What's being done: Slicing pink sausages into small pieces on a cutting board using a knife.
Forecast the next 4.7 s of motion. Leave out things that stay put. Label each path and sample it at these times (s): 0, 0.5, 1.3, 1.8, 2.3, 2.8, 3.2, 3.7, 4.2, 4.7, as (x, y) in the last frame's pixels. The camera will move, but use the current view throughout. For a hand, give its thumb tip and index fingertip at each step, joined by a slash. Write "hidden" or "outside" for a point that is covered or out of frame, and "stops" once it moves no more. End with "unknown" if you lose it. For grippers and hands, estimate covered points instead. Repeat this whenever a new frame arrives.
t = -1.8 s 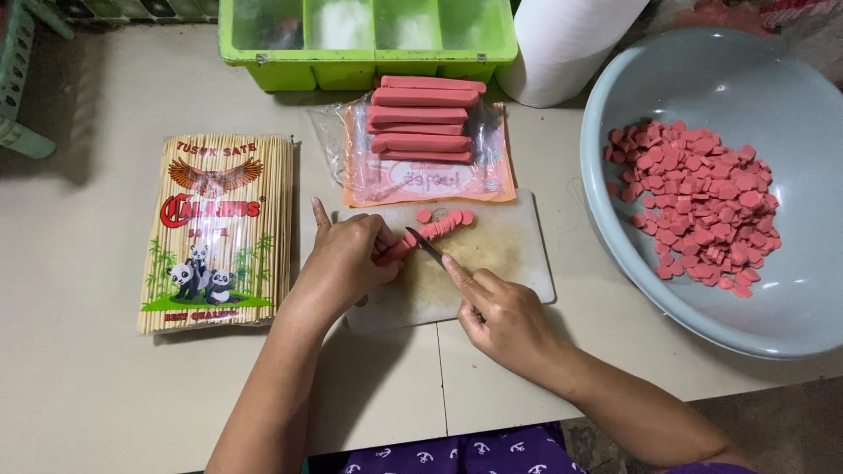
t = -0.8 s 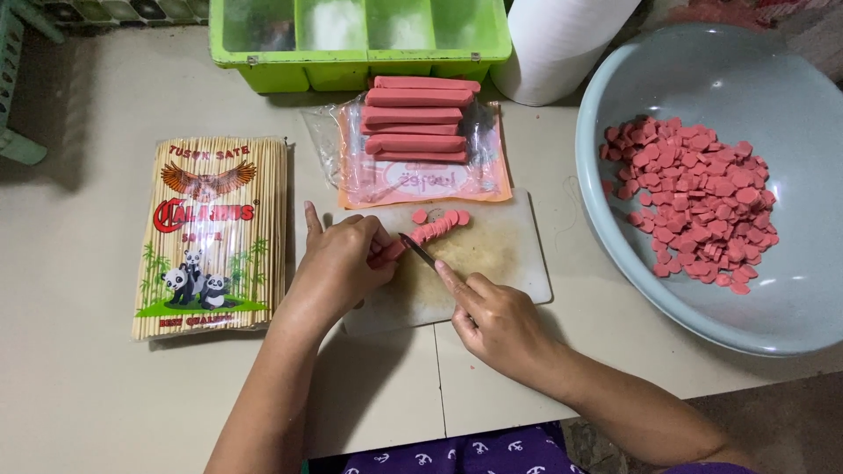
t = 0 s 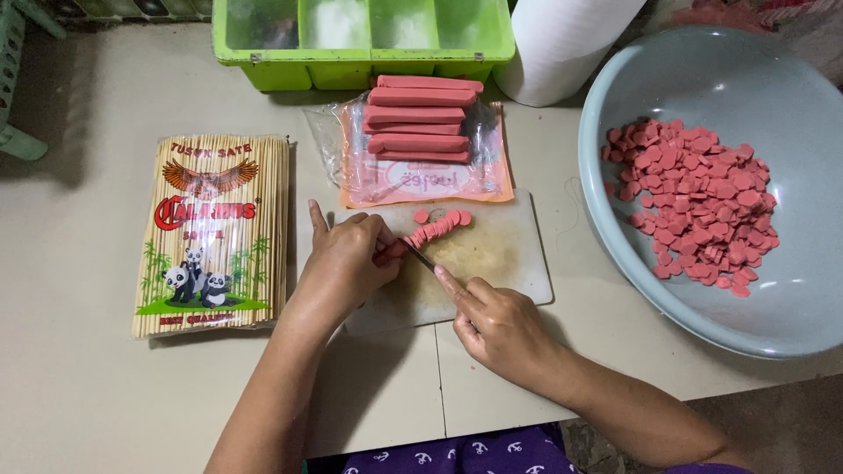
right hand: (465, 310)/(435, 269) (458, 305)/(427, 267) (452, 306)/(426, 269) (463, 293)/(440, 254) (467, 289)/(442, 250) (462, 302)/(432, 265) (460, 307)/(431, 269) (463, 310)/(432, 269) (454, 304)/(425, 266) (445, 300)/(420, 266)

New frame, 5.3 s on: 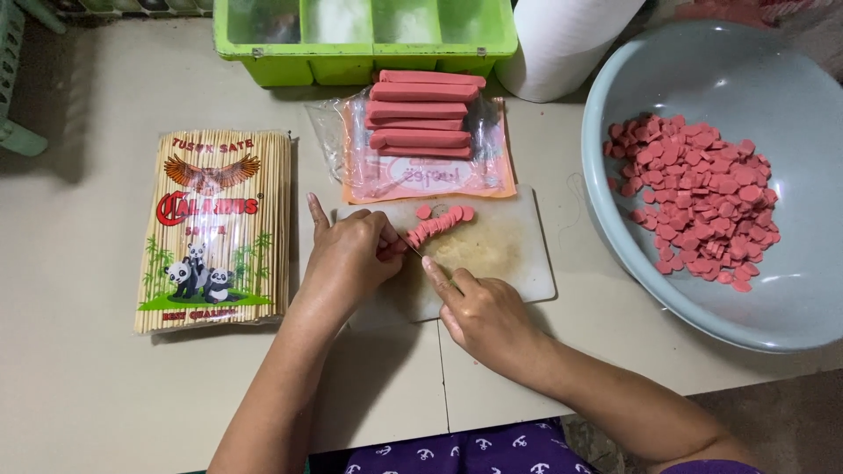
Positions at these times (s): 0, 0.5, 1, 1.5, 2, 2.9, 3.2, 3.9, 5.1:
green-handled knife: (436, 274) (455, 286) (465, 270) (455, 278) (447, 278) (441, 278) (441, 281) (437, 279) (459, 280)
pink sausage: (391, 249) (392, 249) (392, 250) (382, 248) (367, 237) (389, 254) stops
left hand: (392, 263)/(390, 246) (395, 264)/(391, 245) (399, 272)/(390, 245) (388, 263)/(379, 242) (373, 253)/(361, 234) (390, 268)/(385, 250) (388, 269)/(383, 251) (389, 262)/(377, 261) (388, 276)/(383, 252)
right hand: (451, 298)/(425, 263) (468, 297)/(437, 263) (471, 281)/(453, 242) (465, 291)/(439, 250) (465, 300)/(434, 260) (460, 307)/(428, 266) (462, 310)/(428, 272) (449, 313)/(425, 268) (468, 289)/(439, 248)

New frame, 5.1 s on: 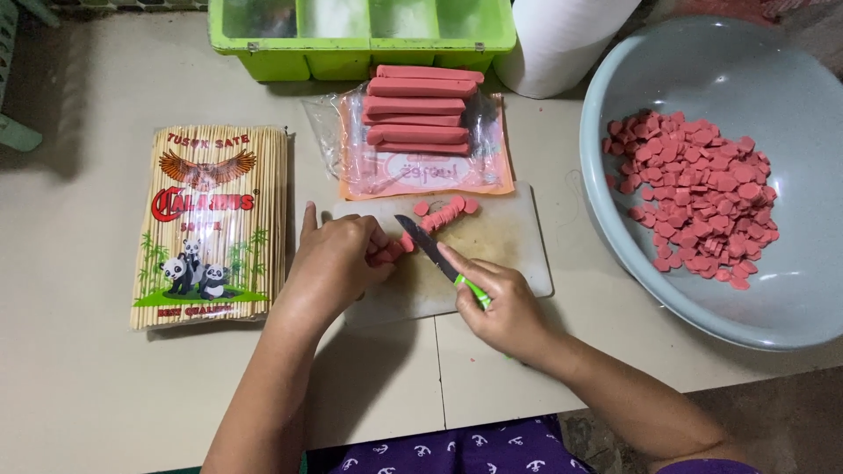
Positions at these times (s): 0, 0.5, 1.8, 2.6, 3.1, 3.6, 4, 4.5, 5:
green-handled knife: (456, 276) (437, 275) (434, 280) (457, 277) (439, 278) (439, 281) (434, 278) (443, 286) (448, 285)
right hand: (465, 285)/(436, 244) (454, 302)/(425, 265) (444, 312)/(423, 270) (465, 289)/(440, 249) (457, 304)/(426, 267) (457, 310)/(428, 271) (448, 308)/(421, 271) (457, 303)/(426, 264) (463, 299)/(432, 257)

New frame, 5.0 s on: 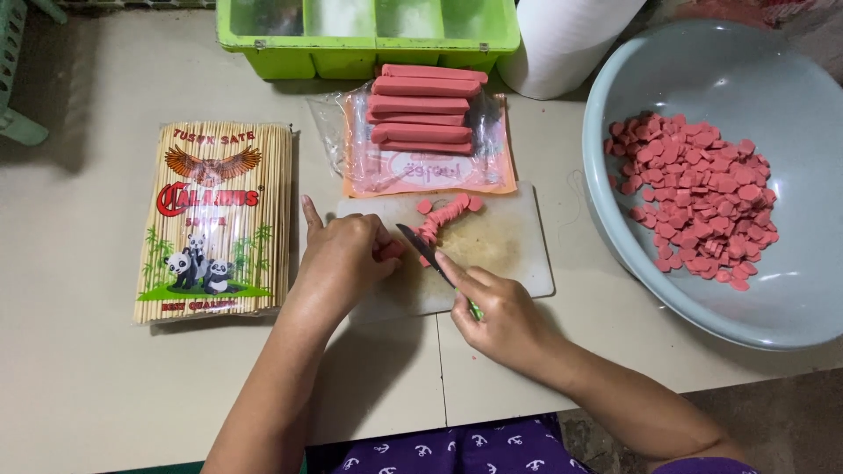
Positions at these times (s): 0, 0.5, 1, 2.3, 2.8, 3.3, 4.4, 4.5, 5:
green-handled knife: (450, 282) (440, 283) (438, 285) (453, 285) (455, 283) (445, 282) (440, 279) (439, 278) (432, 276)
right hand: (466, 296)/(436, 254) (461, 311)/(431, 272) (451, 324)/(432, 278) (463, 297)/(438, 252) (463, 302)/(437, 251) (460, 303)/(430, 263) (465, 312)/(434, 269) (462, 311)/(431, 269) (448, 311)/(419, 269)

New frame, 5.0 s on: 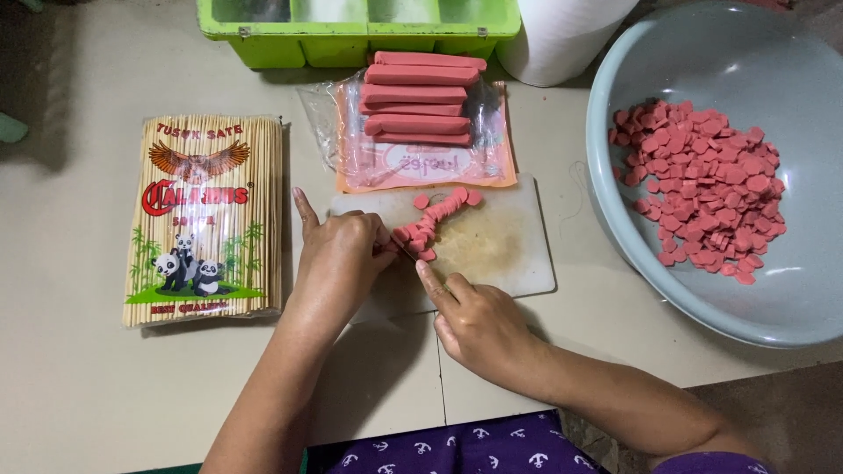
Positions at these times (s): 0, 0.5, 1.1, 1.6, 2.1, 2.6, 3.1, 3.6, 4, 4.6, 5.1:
green-handled knife: (429, 275) (436, 277) (445, 281) (435, 279) (437, 282) (434, 279) (431, 277) (446, 282) (436, 284) (431, 286) (428, 286)
left hand: (384, 258)/(380, 246) (386, 261)/(382, 244) (385, 260)/(382, 245) (382, 260)/(377, 244) (384, 256)/(374, 248) (384, 260)/(375, 251) (381, 258)/(373, 248) (378, 251)/(375, 246) (370, 259)/(373, 256) (366, 257)/(386, 229) (373, 255)/(392, 249)
right hand: (446, 310)/(416, 268) (457, 309)/(426, 269) (462, 301)/(431, 260) (460, 312)/(427, 270) (464, 314)/(430, 273) (454, 313)/(423, 273) (451, 309)/(419, 265) (462, 304)/(430, 260) (457, 315)/(424, 275) (455, 326)/(425, 281) (445, 324)/(419, 281)

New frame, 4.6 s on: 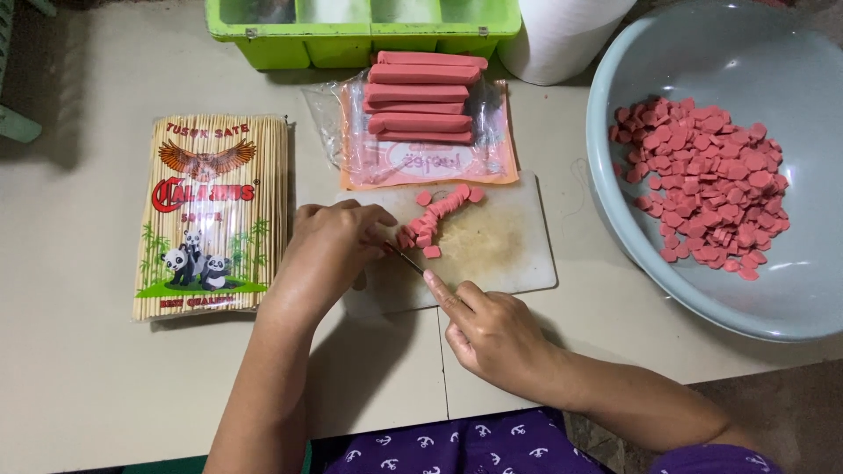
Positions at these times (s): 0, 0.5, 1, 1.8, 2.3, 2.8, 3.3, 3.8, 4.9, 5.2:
green-handled knife: (433, 280) (431, 280) (428, 280) (502, 272) (522, 233) (519, 250) (529, 257) (694, 251) (775, 233) (771, 210)
white plastic cutting board: (445, 244) (445, 244) (445, 244) (445, 244) (445, 244) (446, 249) (414, 262) (451, 242) (734, 189) (745, 188)
bunch of pink sausage slices: (431, 217) (431, 217) (431, 217) (431, 217) (431, 217) (431, 217) (404, 231) (424, 193) (733, 146) (752, 139)
left hand: (370, 252)/(389, 224) (377, 250)/(395, 244) (376, 254)/(395, 250) (383, 266)/(399, 228) (375, 256)/(374, 222) (350, 272)/(329, 282) (322, 268)/(329, 263) (307, 224)/(316, 233) (693, 178)/(673, 157) (718, 186)/(692, 160)
right hand: (457, 320)/(427, 276) (447, 319)/(422, 275) (445, 318)/(421, 275) (518, 296)/(481, 246) (531, 252)/(525, 234) (528, 269)/(522, 247) (538, 274)/(528, 245) (690, 283)/(702, 233) (768, 255)/(777, 212) (767, 225)/(773, 189)

